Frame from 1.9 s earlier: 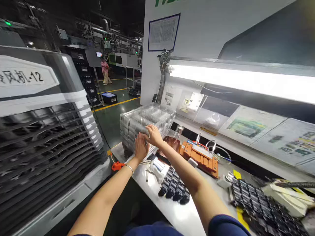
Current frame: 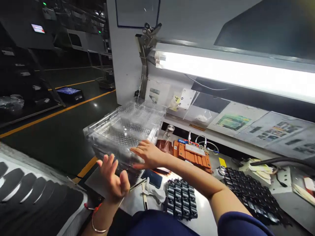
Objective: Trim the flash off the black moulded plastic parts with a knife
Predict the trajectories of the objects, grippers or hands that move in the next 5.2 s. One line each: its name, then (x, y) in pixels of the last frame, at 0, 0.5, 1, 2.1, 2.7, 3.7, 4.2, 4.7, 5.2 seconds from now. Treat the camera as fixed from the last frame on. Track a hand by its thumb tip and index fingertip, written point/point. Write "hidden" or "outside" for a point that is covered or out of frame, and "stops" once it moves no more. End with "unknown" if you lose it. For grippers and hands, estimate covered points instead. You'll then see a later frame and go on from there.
amber film strip: hidden hidden (175, 160) (200, 166) (218, 168) (221, 168) (202, 154) (199, 151) (199, 151)
left hand: (122, 171)/(116, 161) (146, 166)/(141, 157) (168, 162)/(165, 162) (201, 180)/(202, 182) (166, 156)/(163, 154) unknown
right hand: (132, 168)/(130, 151) (167, 172)/(167, 160) (178, 175)/(173, 173) (203, 179)/(200, 181) (229, 173)/(226, 178) (225, 174)/(225, 177) (211, 158)/(209, 160) (208, 157)/(208, 160) (207, 157)/(207, 159)

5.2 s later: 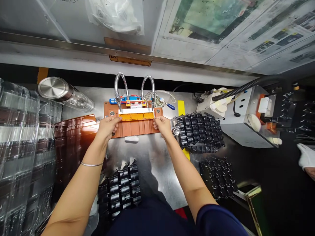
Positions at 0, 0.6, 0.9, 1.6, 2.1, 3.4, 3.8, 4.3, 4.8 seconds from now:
amber film strip: hidden hidden hidden hidden hidden hidden (75, 176) (76, 186) (75, 235)
black moulded plastic part: (135, 184) (135, 184) (138, 172) (137, 118) (137, 118) hidden hidden hidden hidden
left hand: (122, 117)/(116, 121) (120, 123)/(117, 124) (112, 136)/(111, 138) (131, 128)/(133, 124) (132, 126)/(132, 122) unknown
right hand: (154, 118)/(154, 121) (150, 139)/(152, 142) (139, 189)/(138, 181) (149, 126)/(148, 119) (175, 102)/(171, 100) (85, 191)/(79, 178) (79, 186)/(77, 177) (60, 225)/(63, 205) (65, 234)/(59, 235)

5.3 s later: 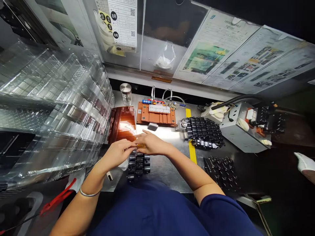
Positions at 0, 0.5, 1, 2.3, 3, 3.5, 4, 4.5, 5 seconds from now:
amber film strip: (135, 143) (131, 141) (131, 155) (168, 134) (181, 128) (169, 112) (161, 110) stops
clear film backing strip: hidden hidden (126, 140) (118, 136) hidden hidden hidden hidden hidden
left hand: (133, 145)/(135, 144) (128, 148)/(127, 146) (128, 155)/(132, 155) (116, 132)/(113, 132) (190, 108)/(189, 105) (165, 111)/(162, 116) (150, 109)/(149, 111) stops
right hand: (136, 149)/(133, 142) (142, 131)/(143, 129) (129, 154)/(124, 154) (177, 135)/(175, 138) (182, 134)/(180, 135) (177, 115)/(176, 116) (171, 112)/(171, 114) (171, 112)/(171, 114) (170, 115)/(171, 118)

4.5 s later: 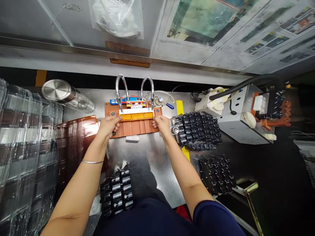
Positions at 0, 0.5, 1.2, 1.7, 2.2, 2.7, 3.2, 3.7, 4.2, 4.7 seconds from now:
amber film strip: (137, 116) (137, 117) (135, 122) hidden hidden hidden hidden hidden hidden hidden
amber film strip: hidden hidden hidden hidden hidden hidden hidden hidden (67, 196) (52, 223)
black moulded plastic part: (127, 186) (127, 186) (136, 132) (138, 117) (136, 116) (139, 148) (97, 209) hidden hidden hidden
blue-handled valve lever: (170, 106) (170, 106) (170, 106) (171, 106) (171, 98) stops
left hand: (122, 117)/(118, 121) (123, 119)/(118, 121) (122, 146)/(121, 140) (131, 126)/(134, 122) (131, 126)/(132, 121) (126, 165)/(122, 154) outside unknown
right hand: (154, 117)/(155, 119) (153, 122)/(156, 126) (145, 146)/(140, 136) (165, 109)/(164, 105) (172, 102)/(167, 100) (159, 156)/(155, 144) outside (79, 191)/(73, 176) (77, 200)/(81, 193) (57, 224)/(58, 209)

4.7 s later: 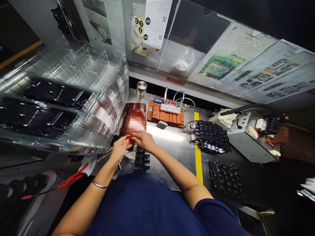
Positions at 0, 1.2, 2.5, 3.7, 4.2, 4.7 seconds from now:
amber film strip: (130, 138) (141, 137) (174, 150) (196, 160) (189, 138) (181, 120)
clear film backing strip: hidden hidden (167, 146) (139, 119) hidden hidden
left hand: (131, 139)/(130, 136) (139, 136)/(139, 136) (167, 140)/(166, 142) (141, 128)/(134, 122) (202, 111)/(201, 108) (189, 116)/(185, 118)
right hand: (132, 140)/(131, 135) (144, 136)/(141, 138) (183, 150)/(182, 153) (204, 162)/(199, 162) (195, 139)/(192, 140) (190, 119)/(188, 122)

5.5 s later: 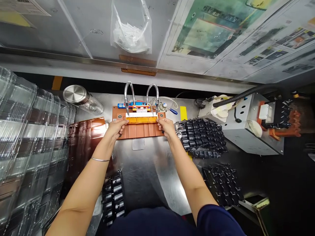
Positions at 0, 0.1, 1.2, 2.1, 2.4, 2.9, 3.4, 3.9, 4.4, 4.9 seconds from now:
black moulded plastic part: (118, 195) (118, 195) (118, 195) (142, 126) (141, 121) (141, 119) (140, 167) outside hidden hidden
right hand: (156, 119)/(160, 122) (156, 119)/(160, 122) (128, 174)/(134, 159) (149, 134)/(147, 128) (171, 110)/(171, 110) (159, 120)/(160, 114) (156, 185)/(148, 178) outside (91, 195)/(92, 174) (91, 216)/(89, 210)

